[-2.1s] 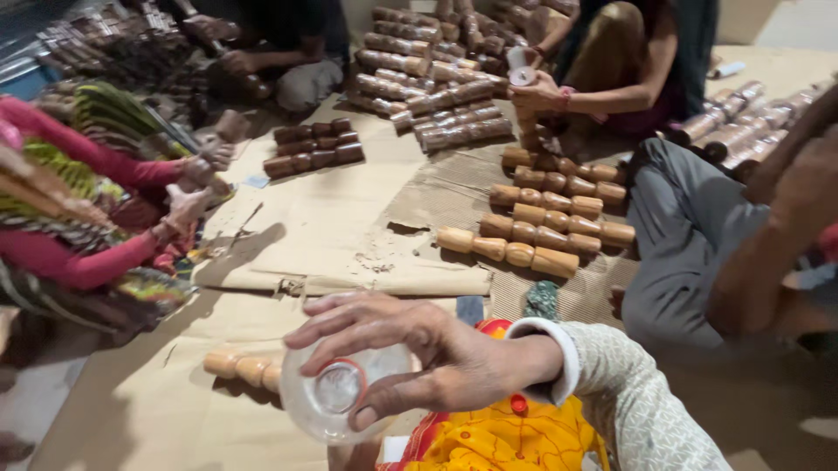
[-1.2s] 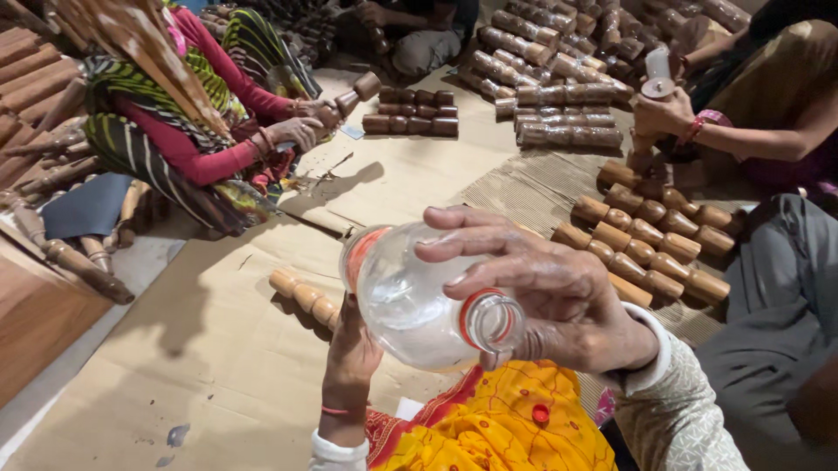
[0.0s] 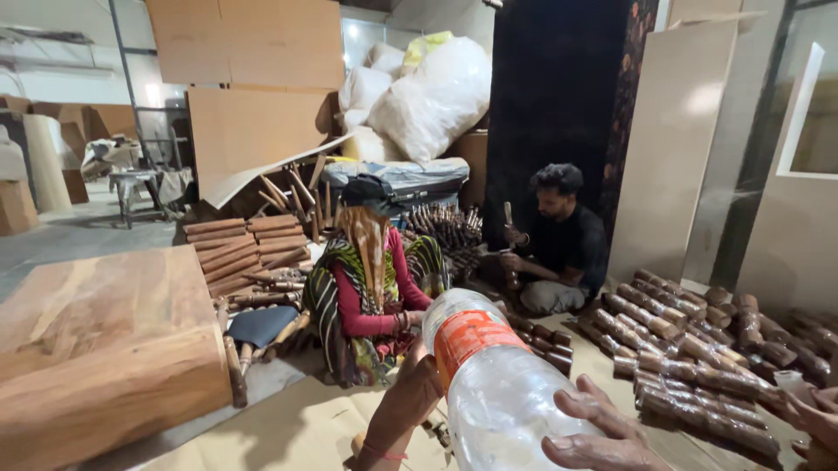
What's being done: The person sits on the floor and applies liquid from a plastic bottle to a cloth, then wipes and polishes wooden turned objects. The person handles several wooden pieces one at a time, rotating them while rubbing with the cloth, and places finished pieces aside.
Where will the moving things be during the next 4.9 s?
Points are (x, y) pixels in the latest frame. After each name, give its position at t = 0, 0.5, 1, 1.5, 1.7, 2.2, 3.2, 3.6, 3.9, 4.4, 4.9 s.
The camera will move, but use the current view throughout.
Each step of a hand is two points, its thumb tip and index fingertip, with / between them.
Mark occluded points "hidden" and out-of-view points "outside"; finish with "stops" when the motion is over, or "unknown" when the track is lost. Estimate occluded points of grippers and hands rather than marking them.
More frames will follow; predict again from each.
clear plastic bottle with orange label: (495, 382) (497, 372) (498, 377) (496, 369) (495, 383) outside (475, 458) (451, 432) stops
left hand: (430, 354)/(451, 316) (427, 345)/(451, 300) (426, 347)/(447, 299) (425, 346)/(444, 303) (427, 367)/(452, 329) outside (443, 466)/outside outside outside outside outside
right hand: outside/(574, 449) (567, 470)/(574, 448) outside/(589, 451) (559, 450)/(583, 442) outside/(582, 448) outside/(502, 459) (494, 442)/(493, 416) (460, 409)/(464, 390) (451, 396)/(461, 379) outside outside

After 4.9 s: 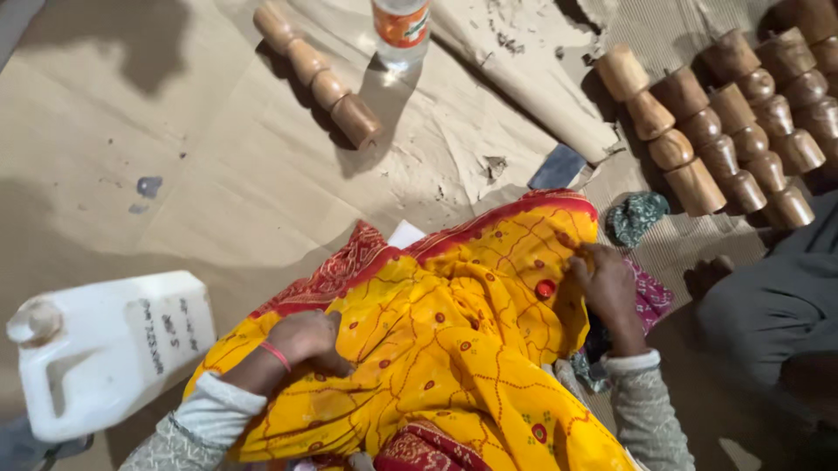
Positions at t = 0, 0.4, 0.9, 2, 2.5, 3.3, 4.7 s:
red bottle cap: (545, 289) hidden hidden outside outside outside hidden
left hand: (347, 374)/(329, 333) (371, 341)/(358, 305) (360, 300)/(342, 256) (354, 282)/(331, 248) (353, 275)/(332, 248) (351, 266)/(335, 242) (350, 268)/(333, 246)
right hand: (568, 260)/(580, 243) (530, 284)/(534, 268) (482, 106)/(480, 105) outside outside outside outside

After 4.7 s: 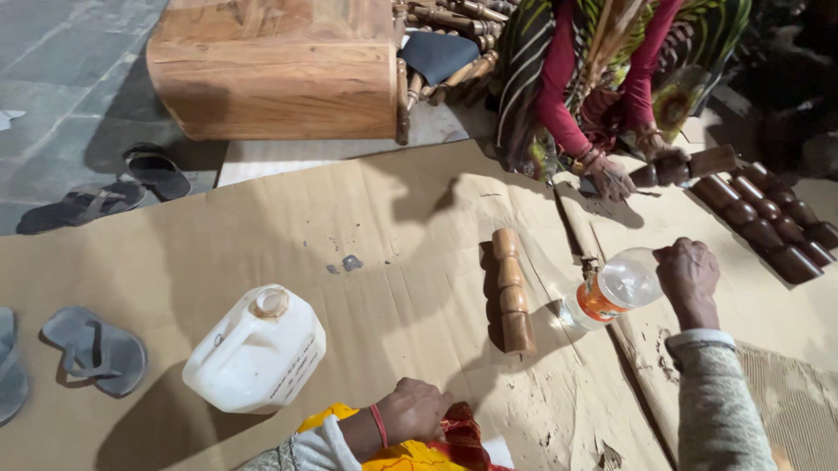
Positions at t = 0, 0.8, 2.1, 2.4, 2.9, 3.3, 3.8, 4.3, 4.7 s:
left hand: (440, 438)/(439, 407) (439, 452)/(435, 416) (426, 460)/(430, 424) outside/(442, 439) outside outside outside (433, 437)/(427, 412) (268, 334)/(255, 318)
right hand: (655, 248)/(666, 251) (657, 255)/(655, 250) (644, 252)/(657, 261) (646, 240)/(659, 261) (629, 378)/(658, 395) outside outside outside outside

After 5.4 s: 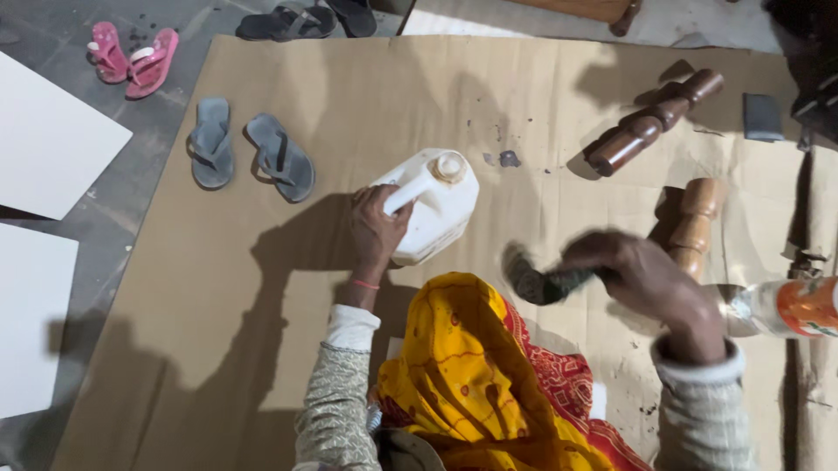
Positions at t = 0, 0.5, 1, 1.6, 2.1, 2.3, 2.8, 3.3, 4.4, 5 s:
white plastic jerrycan: (422, 205) (414, 205) (416, 201) (418, 200) (461, 208) (498, 224) (464, 199) (423, 205) (541, 256) (541, 256)
dark green patterned cloth: (540, 277) (457, 157) (439, 124) (413, 151) (524, 173) (595, 225) (509, 158) (476, 160) outside outside
light turned wooden leg: (691, 235) (691, 235) (691, 235) (691, 235) (691, 235) (691, 235) (691, 235) (691, 235) (691, 235) (650, 255)
left hand: (411, 198)/(398, 191) (407, 206)/(401, 196) (413, 208)/(401, 201) (411, 207)/(403, 198) (510, 229)/(508, 217) (577, 264)/(585, 252) (475, 215)/(479, 195) (398, 213)/(387, 200) (666, 317)/(647, 272) (639, 304)/(619, 295)
right hand: (599, 265)/(564, 264) (493, 142)/(459, 114) (474, 121)/(453, 83) (426, 166)/(425, 152) (535, 183)/(533, 179) (605, 226)/(593, 225) (508, 168)/(508, 163) (493, 156)/(480, 148) outside outside

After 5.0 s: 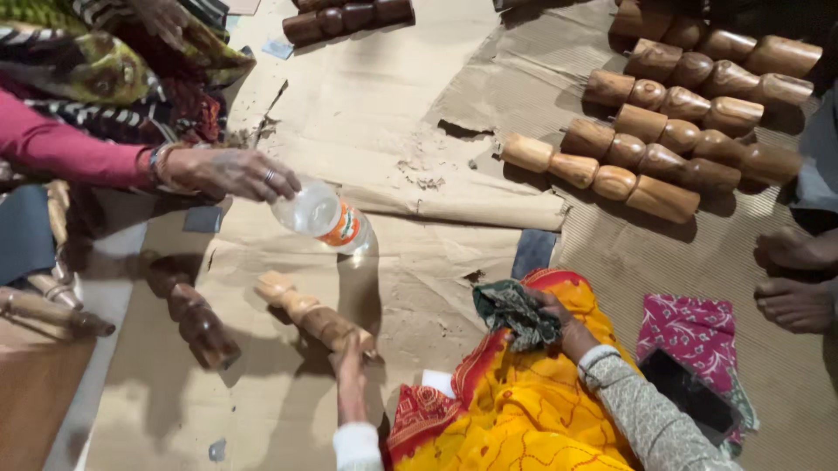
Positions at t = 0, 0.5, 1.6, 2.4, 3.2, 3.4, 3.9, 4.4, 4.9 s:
dark green patterned cloth: (516, 314) (500, 301) (432, 367) (471, 350) (460, 359) (461, 384) (464, 346) (444, 322) (415, 360)
light turned wooden leg: (314, 315) (427, 395) (425, 385) (433, 388) (425, 392) (425, 389) (423, 380) (405, 366) (421, 379)
left hand: (357, 326)/(357, 332) (384, 420)/(366, 401) (357, 378)/(370, 378) (357, 375)/(361, 374) (347, 383)/(352, 381) (337, 383)/(341, 379) (338, 383)/(341, 380) (336, 388)/(340, 383) (366, 385)/(367, 388)
right hand: (527, 293)/(507, 286) (510, 277)/(482, 284) (418, 350)/(412, 339) (441, 341)/(437, 348) (440, 375)/(435, 374) (461, 382)/(451, 354) (476, 376)/(450, 357) (446, 343)/(433, 321) (410, 354)/(411, 354)

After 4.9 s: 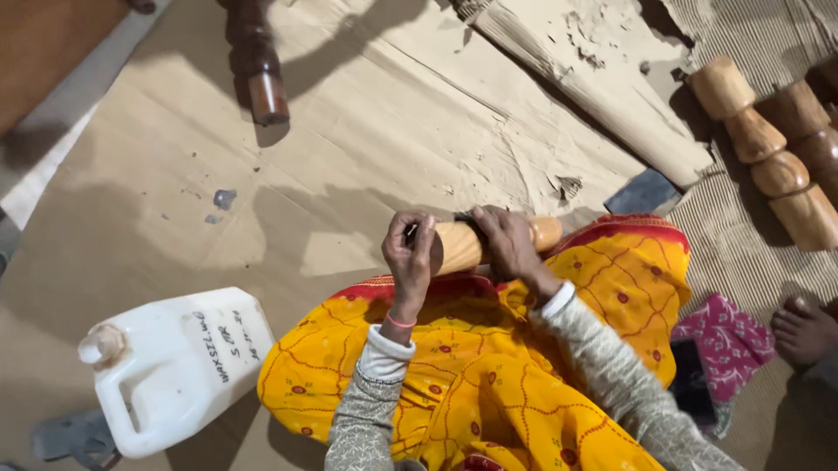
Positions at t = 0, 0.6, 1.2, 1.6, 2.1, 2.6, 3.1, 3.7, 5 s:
dark green patterned cloth: (471, 225) (504, 245) (567, 226) (643, 170) (679, 252) (627, 201) (611, 237) (612, 235) (458, 222)
light turned wooden leg: (491, 242) (495, 246) (551, 200) (611, 194) (629, 218) (626, 213) (622, 208) (599, 243) (494, 228)
left hand: (431, 217)/(428, 221) (438, 225)/(435, 226) (554, 176)/(560, 161) (640, 228)/(611, 144) (639, 251)/(612, 168) (601, 215)/(601, 178) (622, 238)/(604, 178) (610, 257)/(604, 211) (425, 205)/(418, 197)
right hand: (474, 216)/(468, 218) (492, 250)/(495, 226) (563, 225)/(561, 187) (619, 181)/(652, 142) (685, 270)/(681, 229) (577, 210)/(611, 164) (653, 279)/(640, 227) (608, 211)/(577, 215) (474, 218)/(469, 201)

